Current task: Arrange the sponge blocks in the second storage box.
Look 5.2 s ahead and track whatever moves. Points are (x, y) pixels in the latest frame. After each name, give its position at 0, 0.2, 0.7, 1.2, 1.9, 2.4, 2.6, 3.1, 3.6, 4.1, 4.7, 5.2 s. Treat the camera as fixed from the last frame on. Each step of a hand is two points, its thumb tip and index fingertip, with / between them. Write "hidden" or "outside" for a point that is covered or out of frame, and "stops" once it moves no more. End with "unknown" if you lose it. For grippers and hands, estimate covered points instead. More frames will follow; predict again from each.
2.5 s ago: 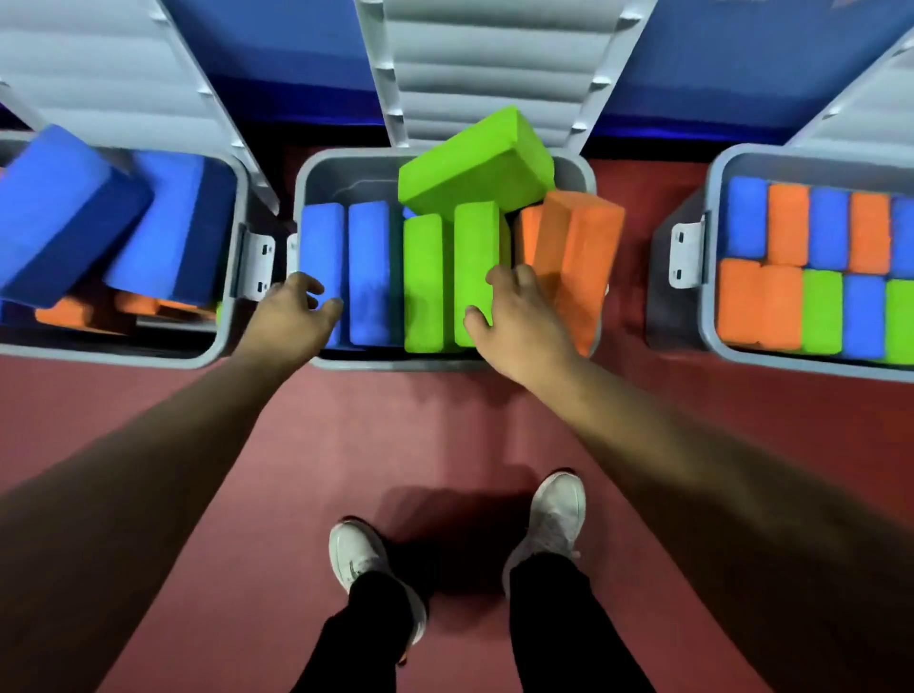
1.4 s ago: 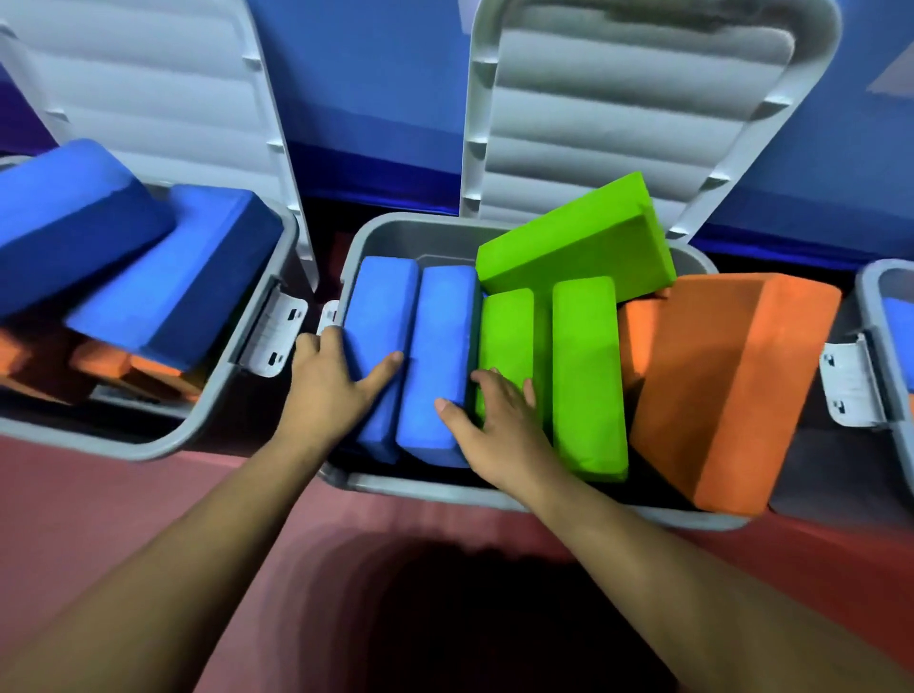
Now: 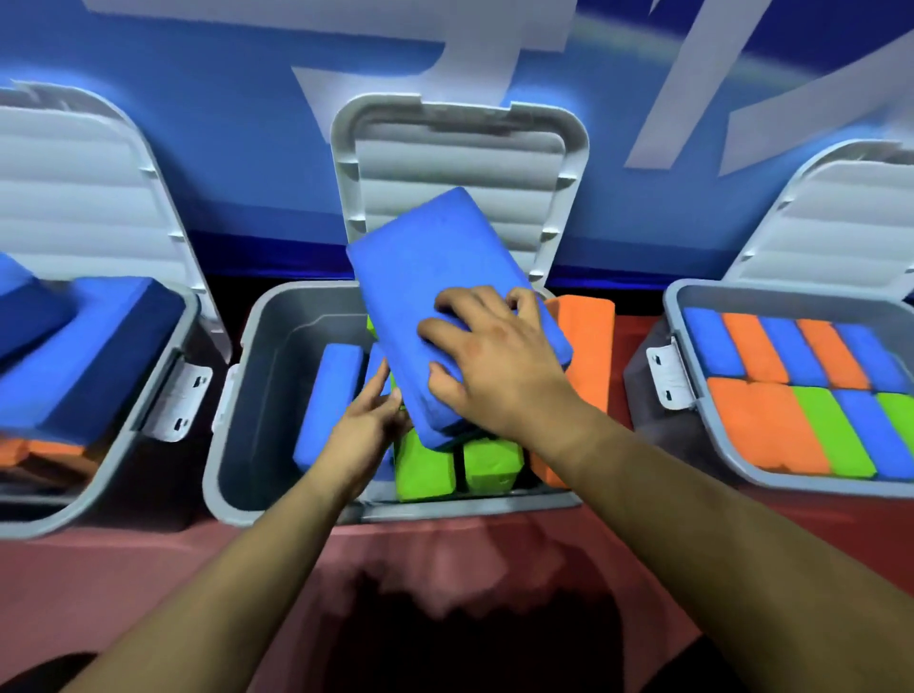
blue sponge block with scuff marks: (443, 300) (434, 307) (438, 274) (376, 269) (327, 352) (328, 324) (322, 280) (444, 291) (424, 206) (560, 216) (564, 228) (550, 226)
blue sponge block: (546, 343) (506, 295) (506, 295) (506, 295) (384, 310) (401, 291) (432, 229) (580, 254) (565, 250) (566, 338) (517, 292) (517, 292)
left hand: (408, 386)/(403, 352) (383, 334)/(407, 340) (432, 295)/(406, 286) (343, 333)/(344, 311) (354, 366)/(322, 334) (347, 346)/(308, 317) (317, 311)/(281, 284) (402, 293)/(418, 297) (359, 208)/(375, 222) (475, 208)/(492, 234) (501, 199)/(499, 203) (509, 272)/(483, 225)
right hand: (437, 366)/(433, 338) (439, 361)/(476, 285) (468, 300)/(478, 242) (357, 321)/(363, 289) (367, 383)/(428, 342) (405, 357)/(427, 318) (459, 314)/(477, 248) (624, 271)/(641, 250) (607, 290)/(629, 268) (667, 257)/(641, 254) (705, 207)/(686, 204) (557, 256)/(593, 200)

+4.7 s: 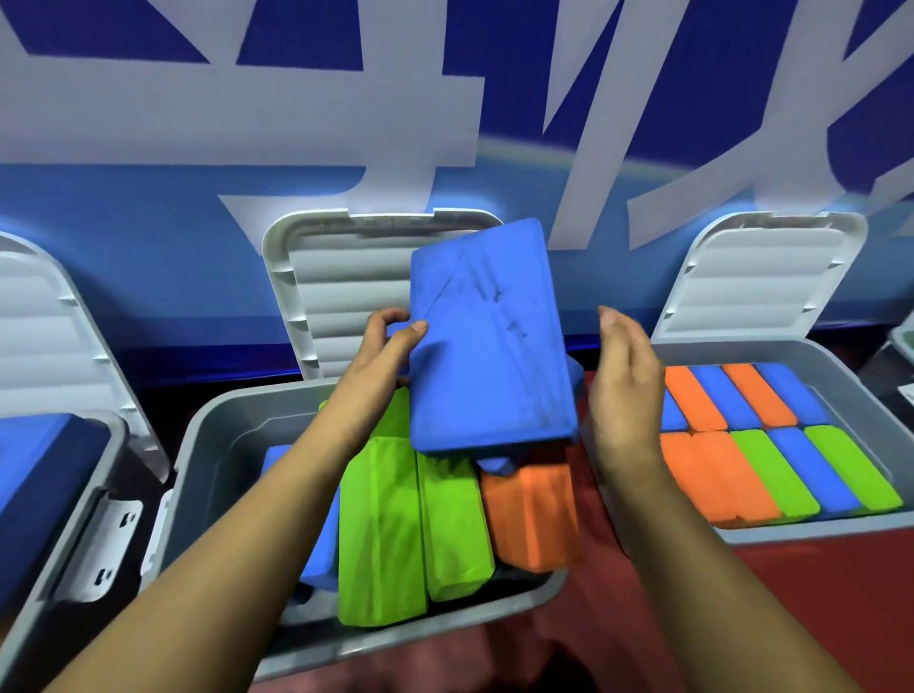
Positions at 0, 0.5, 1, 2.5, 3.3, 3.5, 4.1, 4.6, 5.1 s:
blue sponge block with scuff marks: (488, 336) (474, 337) (397, 408) (349, 455) (357, 455) (358, 454) (363, 449) stops
blue sponge block: (278, 464) (278, 464) (278, 464) (261, 516) (248, 543) (243, 515) (230, 504) stops
blue sponge block: (323, 543) (323, 543) (323, 543) (323, 543) (323, 543) (323, 543) (310, 517) (312, 509) (309, 505)
left hand: (422, 323)/(425, 316) (438, 392)/(412, 339) (362, 431)/(360, 391) (288, 570)/(235, 535) (298, 512)/(254, 467) (280, 499)/(244, 449) (306, 541)/(289, 537) (328, 561)/(288, 544) (326, 499)/(294, 467)
right hand: (607, 315)/(593, 307) (483, 369)/(509, 312) (387, 395)/(403, 339) (339, 465)/(340, 395) (359, 453)/(362, 385) (360, 453)/(364, 385) (362, 444)/(370, 375) stops

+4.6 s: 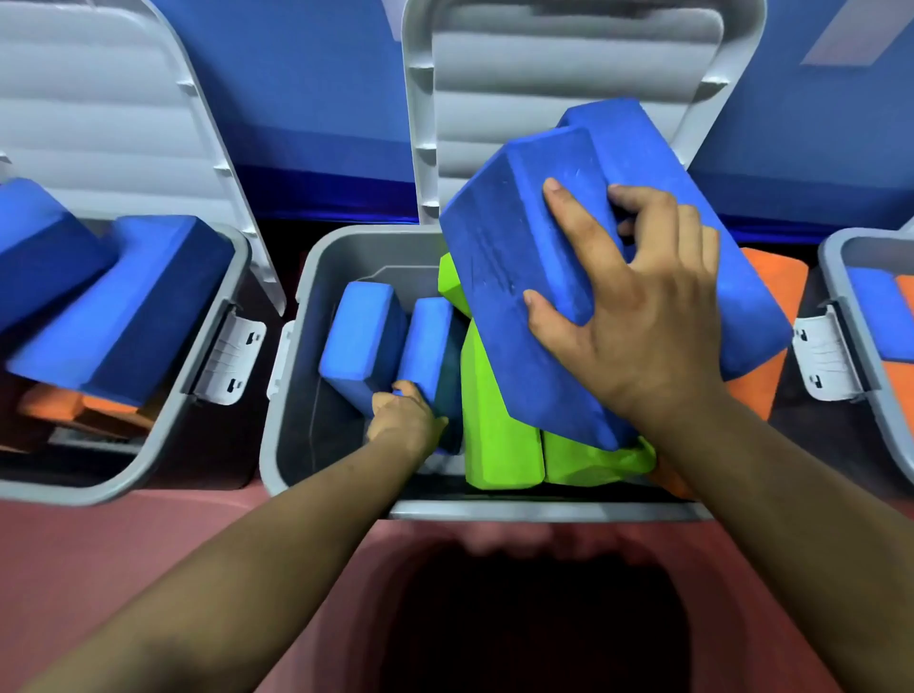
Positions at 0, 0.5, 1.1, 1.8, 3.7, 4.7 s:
blue sponge block with scuff marks: (531, 283) (540, 285) (540, 282) (501, 309) (308, 370) (293, 338)
blue sponge block: (430, 364) (436, 357) (429, 338) (398, 353) stops
left hand: (439, 420)/(399, 396) (451, 356)/(418, 315) (448, 353)/(444, 288) (429, 295)/(417, 224) (344, 294)/(355, 303) (306, 250)/(316, 234)
right hand: (539, 281)/(567, 181) (542, 282)/(571, 182) (542, 281)/(572, 183) (496, 276)/(580, 190) (289, 380)/(339, 270) (343, 395)/(329, 274)

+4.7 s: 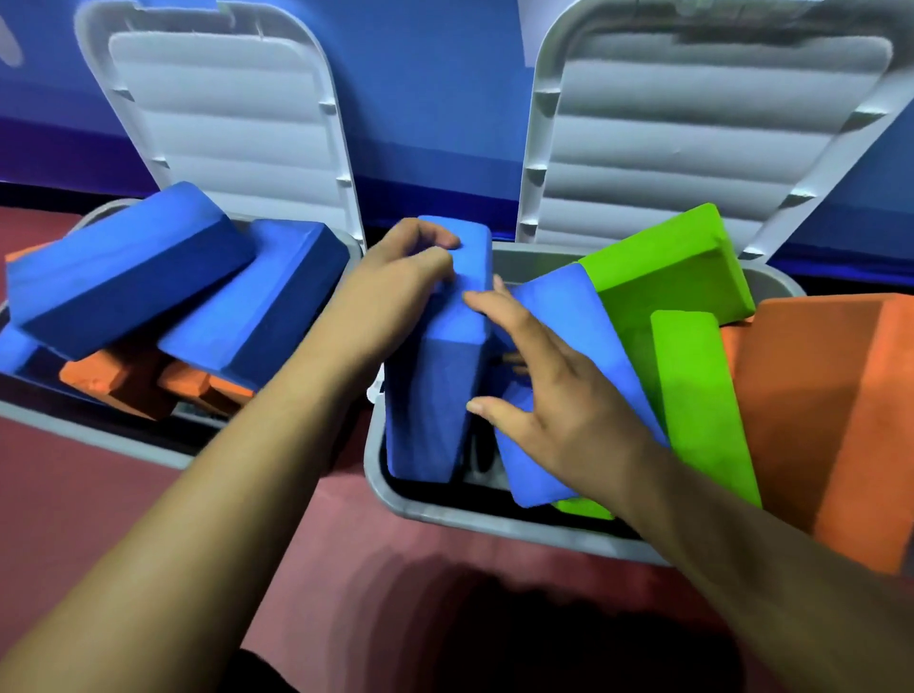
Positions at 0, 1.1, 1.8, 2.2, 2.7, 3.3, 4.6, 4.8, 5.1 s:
blue sponge block with scuff marks: (440, 350) (442, 400) (442, 388) (442, 388) (442, 388) (442, 388) (463, 413) (454, 405) (454, 408)
blue sponge block: (571, 372) (615, 395) (652, 390) (663, 394) (663, 389) (677, 397) (681, 493) (677, 494) (649, 479)
blue sponge block: (523, 372) (523, 372) (533, 362) (522, 371) (522, 366) (534, 362) (531, 336) stops
left hand: (461, 268)/(466, 253) (464, 402)/(437, 319) (538, 428)/(532, 401) (568, 330)/(547, 277) (553, 344)/(561, 263) (543, 310)/(558, 261) (485, 360)/(480, 311) (453, 384)/(457, 317) (452, 373)/(463, 315)
right hand: (469, 408)/(476, 292) (610, 362)/(586, 298) (633, 372)/(695, 335) (658, 368)/(708, 335) (654, 361)/(708, 330) (681, 370)/(730, 341) (631, 398)/(648, 398) (616, 374)/(663, 408) (612, 434)/(612, 377)

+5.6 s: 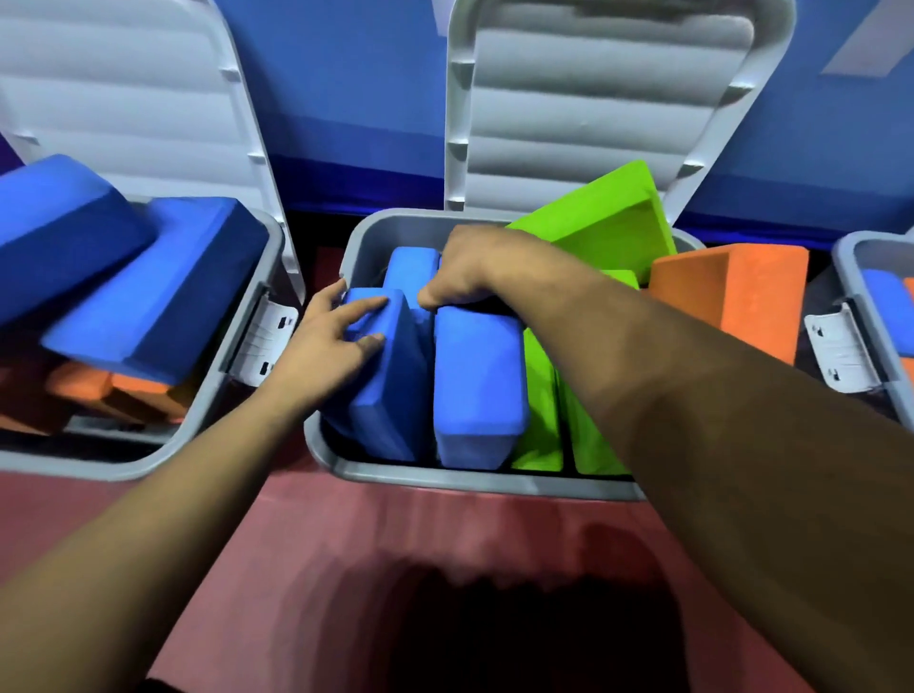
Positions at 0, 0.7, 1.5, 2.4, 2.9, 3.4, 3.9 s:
blue sponge block with scuff marks: (378, 372) (415, 397) (399, 392) (410, 388) stops
blue sponge block: (480, 383) (476, 403) (454, 397) (462, 394) stops
green sponge block: (540, 407) (540, 407) (540, 407) (530, 381) (529, 384) (547, 383) (521, 402)
left hand: (378, 334)/(383, 294) (434, 396)/(415, 342) (408, 395)/(391, 325) (481, 408)/(460, 338) stops
right hand: (420, 297)/(454, 289) (496, 377)/(500, 402) (454, 394)/(465, 406) (503, 430)/(552, 405) (504, 397)/(551, 374) (523, 311)/(544, 338) (508, 389)/(542, 337)

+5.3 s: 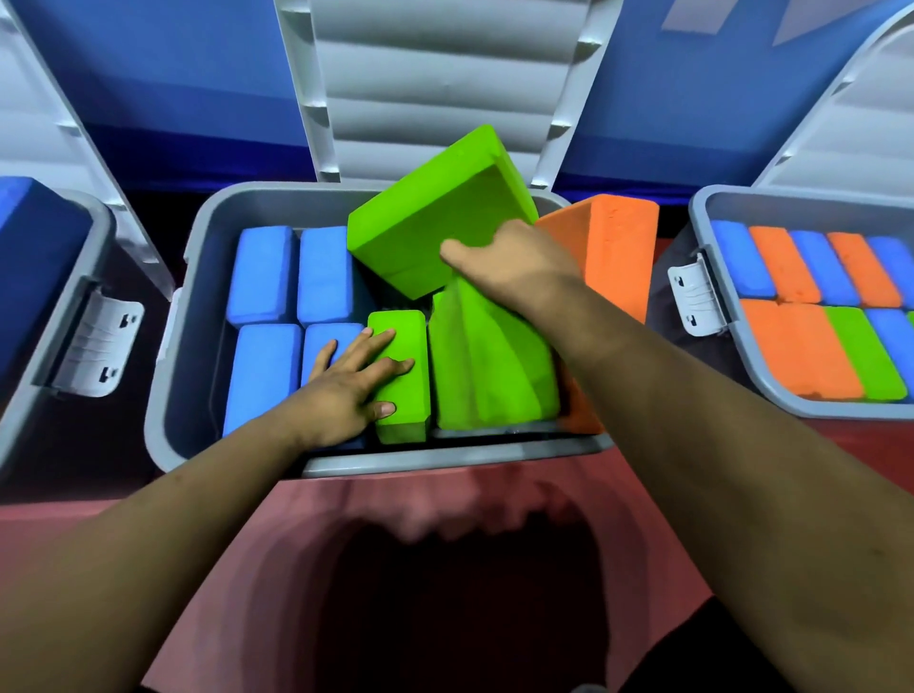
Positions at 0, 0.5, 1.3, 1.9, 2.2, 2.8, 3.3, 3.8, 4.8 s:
green sponge block: (493, 350) (490, 325) (512, 286) (508, 280) (507, 278) (504, 280) (498, 284) (483, 241) (407, 237)
green sponge block: (440, 210) (440, 210) (440, 210) (446, 207) (449, 204) (321, 271) (280, 294) stops
left hand: (390, 405)/(408, 358) (394, 403)/(412, 357) (404, 400)/(411, 355) (407, 244)/(383, 189) (410, 244)/(392, 194) (276, 266)/(258, 278) (384, 347)/(383, 266) (419, 402)/(414, 342) (392, 400)/(394, 379)
right hand: (444, 241)/(486, 258) (490, 203)/(515, 236) (486, 234)/(529, 181) (490, 223)/(532, 174) (489, 220)/(527, 172) (488, 226)/(538, 185) (485, 232)/(535, 189) (481, 212)/(535, 152) (366, 186)/(424, 139)

